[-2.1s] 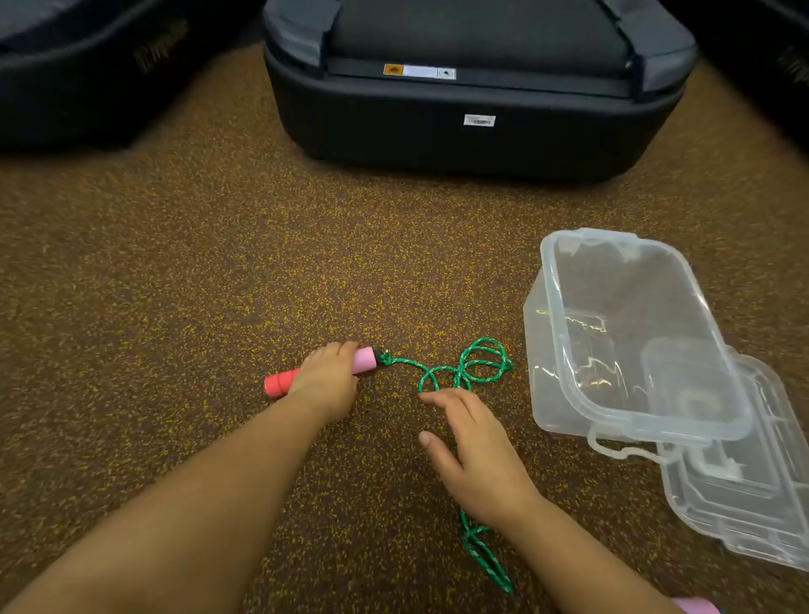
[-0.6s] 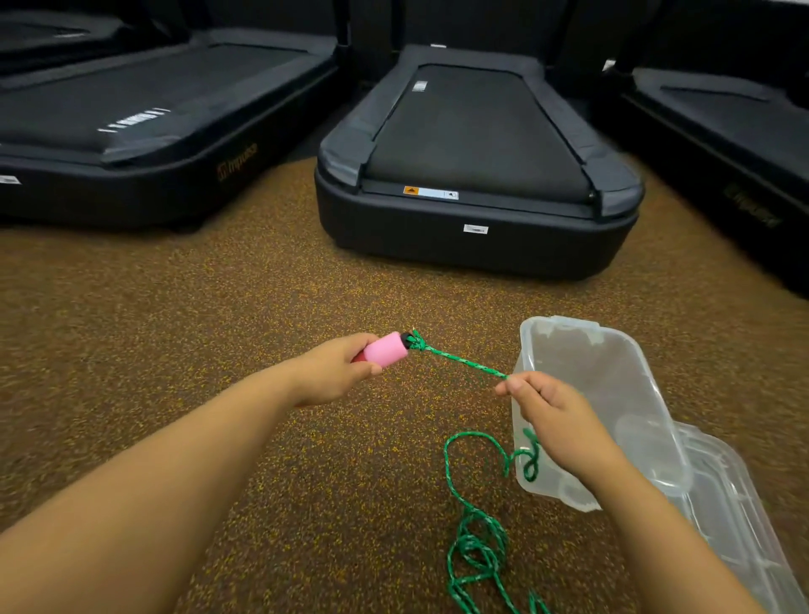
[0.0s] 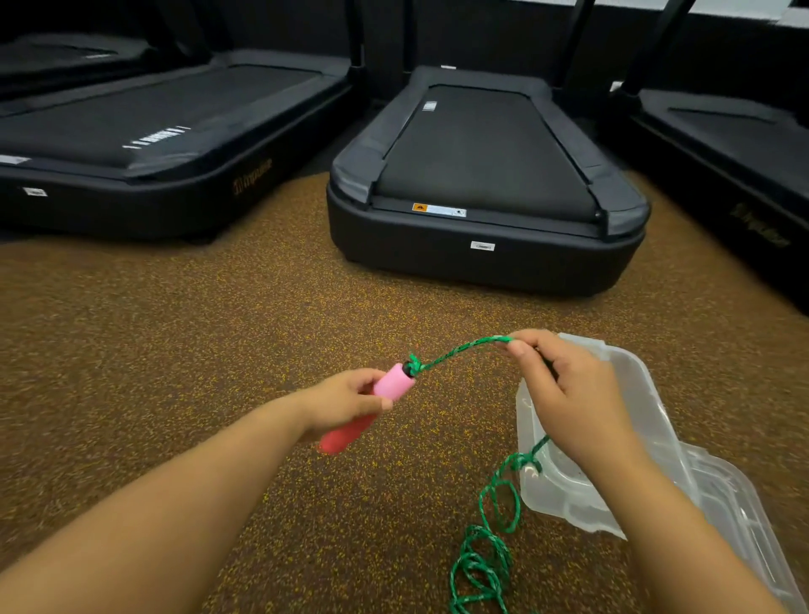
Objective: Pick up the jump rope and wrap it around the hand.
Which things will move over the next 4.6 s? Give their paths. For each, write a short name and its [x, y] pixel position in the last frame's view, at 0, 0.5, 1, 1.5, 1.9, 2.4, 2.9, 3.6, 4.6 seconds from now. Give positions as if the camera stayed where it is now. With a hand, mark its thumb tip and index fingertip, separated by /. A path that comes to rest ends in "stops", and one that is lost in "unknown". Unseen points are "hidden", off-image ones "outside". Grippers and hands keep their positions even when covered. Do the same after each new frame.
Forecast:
green jump rope with red and pink handles: [461, 348] [440, 417] [412, 399] [427, 388] [426, 359] [417, 379] [417, 408] [428, 365] [413, 381]
left hand: [388, 411]/[398, 392] [390, 274]/[472, 348] [435, 289]/[498, 432] [402, 263]/[505, 366] [358, 261]/[472, 308] [397, 265]/[479, 351] [433, 297]/[473, 432] [438, 297]/[470, 316] [456, 323]/[475, 379]
right hand: [515, 345]/[497, 341] [458, 354]/[450, 337] [466, 316]/[462, 312] [486, 346]/[474, 352] [460, 375]/[444, 390] [429, 386]/[433, 411] [480, 324]/[473, 353] [447, 390]/[440, 419] [481, 385]/[464, 375]

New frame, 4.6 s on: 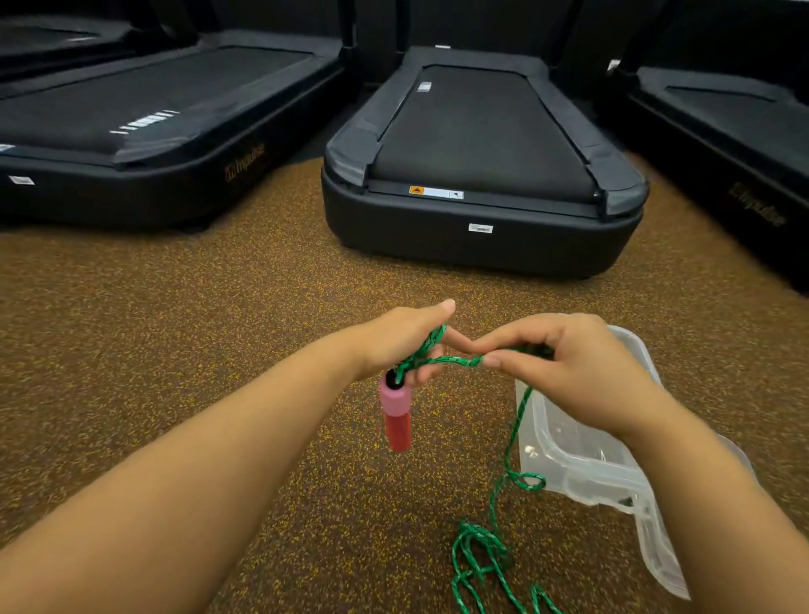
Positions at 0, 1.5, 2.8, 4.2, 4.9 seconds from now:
green jump rope with red and pink handles: [415, 360] [432, 350] [427, 326] [417, 335] [436, 387]
left hand: [457, 301]/[476, 357] [442, 282]/[474, 332] [441, 265]/[462, 276] [408, 236]/[447, 297] [488, 319]/[520, 359]
right hand: [483, 361]/[466, 351] [465, 312]/[460, 342] [451, 359]/[449, 385] [437, 359]/[429, 381] [496, 334]/[486, 362]

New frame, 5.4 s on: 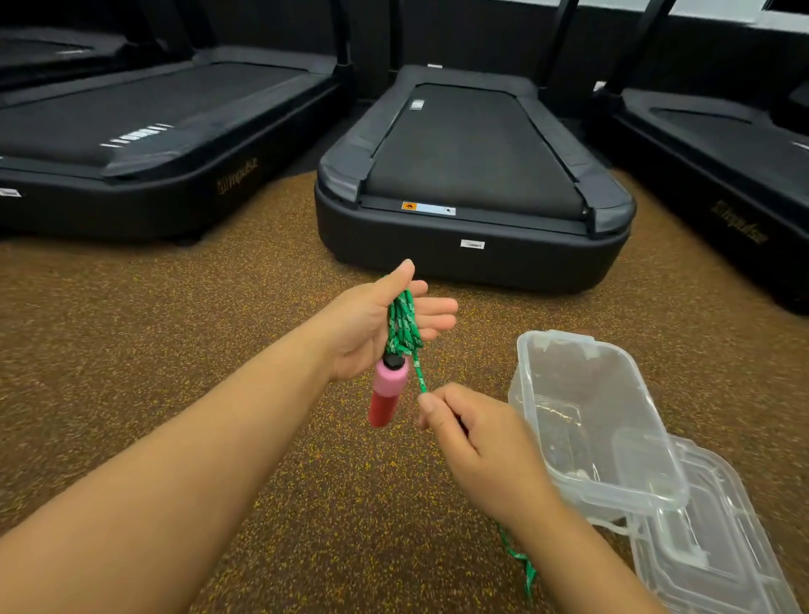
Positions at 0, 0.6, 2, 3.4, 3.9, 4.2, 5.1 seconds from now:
green jump rope with red and pink handles: [401, 337] [417, 395] [424, 386] [421, 303] [436, 339] [423, 362] [363, 329]
left hand: [411, 263]/[433, 289] [474, 331]/[493, 414] [443, 300]/[475, 377] [449, 302]/[449, 330] [485, 342]/[451, 390] [462, 320]/[429, 356] [368, 241]/[361, 283]
right hand: [425, 401]/[426, 414] [480, 329]/[472, 355] [495, 318]/[474, 342] [418, 387]/[411, 405] [465, 357]/[456, 382] [485, 363]/[481, 385] [516, 407]/[482, 417]

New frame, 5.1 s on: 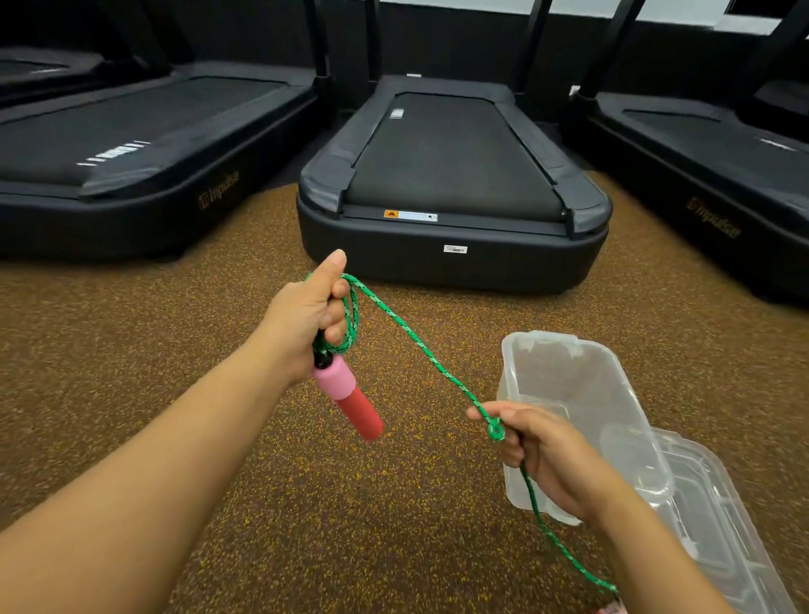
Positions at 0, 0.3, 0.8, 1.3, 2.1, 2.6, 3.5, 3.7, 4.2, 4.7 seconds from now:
green jump rope with red and pink handles: [344, 339] [349, 332] [402, 357] [411, 376] [415, 352] [413, 389] [426, 392] [408, 365] [419, 366] [435, 406]
left hand: [345, 252]/[339, 294] [350, 239]/[345, 284] [419, 266]/[404, 311] [440, 292]/[419, 337] [417, 295]/[462, 324] [458, 325]/[460, 404] [457, 314]/[466, 345] [432, 290]/[454, 308] [410, 275]/[450, 368] [477, 346]/[489, 393]
right hand: [500, 409]/[467, 421] [480, 427]/[471, 429] [435, 418]/[429, 425] [440, 365]/[443, 328] [408, 393]/[421, 424] [464, 336]/[472, 368] [471, 368]/[460, 392] [451, 396]/[448, 420] [442, 373]/[429, 395] [491, 331]/[490, 377]

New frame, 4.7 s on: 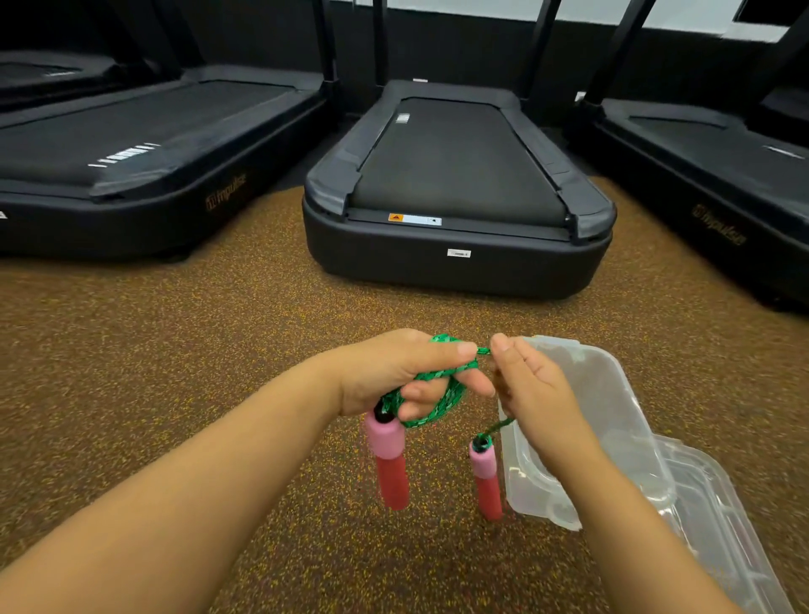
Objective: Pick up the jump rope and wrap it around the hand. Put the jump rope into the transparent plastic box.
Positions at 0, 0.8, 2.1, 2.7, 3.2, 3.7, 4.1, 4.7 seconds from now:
green jump rope with red and pink handles: [436, 408] [404, 318] [437, 426] [455, 396] [477, 369] [540, 348] [634, 349] [595, 402]
left hand: [478, 349]/[489, 396] [410, 261]/[448, 281] [447, 272]/[433, 375] [472, 372]/[481, 354] [465, 301]/[473, 297] [532, 281]/[534, 279] [616, 290]/[618, 283] [582, 351]/[577, 348]
right hand: [492, 335]/[491, 380] [432, 386]/[425, 412] [449, 374]/[431, 370] [464, 361]/[457, 356] [449, 394]/[482, 336] [490, 419]/[487, 383] [573, 396]/[575, 395] [550, 445]/[549, 428]

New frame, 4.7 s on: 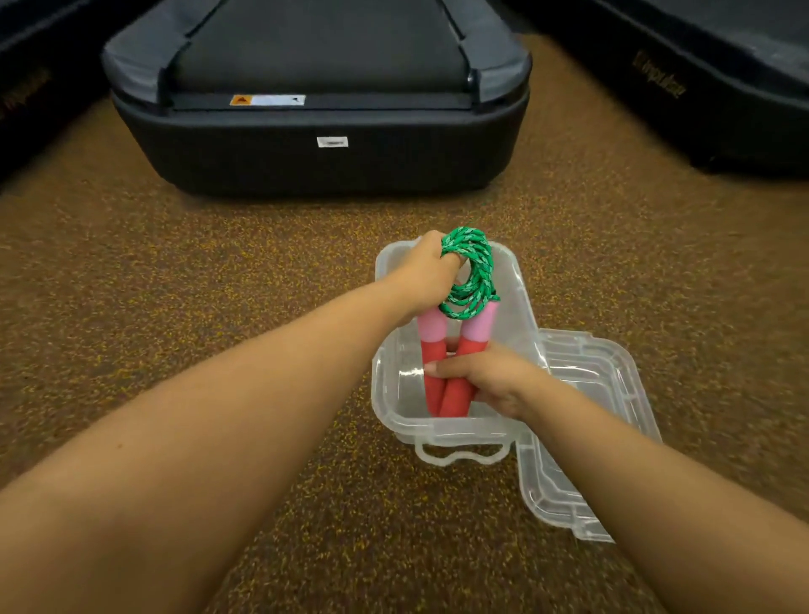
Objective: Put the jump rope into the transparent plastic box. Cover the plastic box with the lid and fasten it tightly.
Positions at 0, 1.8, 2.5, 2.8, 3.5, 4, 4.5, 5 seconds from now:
green jump rope with red and pink handles: [463, 314] [445, 355] [444, 342] [452, 347] [443, 350] stops
clear plastic lid: [588, 424] [588, 424] [588, 424] [588, 424] [588, 424] [588, 424] [621, 421] [636, 405]
left hand: [455, 249]/[455, 246] [444, 320]/[433, 312] [434, 353]/[402, 321] [457, 341]/[427, 309] [640, 407]/[668, 346] [612, 497]/[594, 439] [725, 426]/[620, 404] [655, 382]/[631, 360]
right hand: [423, 371]/[425, 350] [458, 370]/[458, 358] [453, 376]/[444, 357] [480, 320]/[473, 305] [655, 406]/[640, 365] [662, 472]/[655, 430] [684, 431]/[660, 437] [656, 427]/[643, 410]

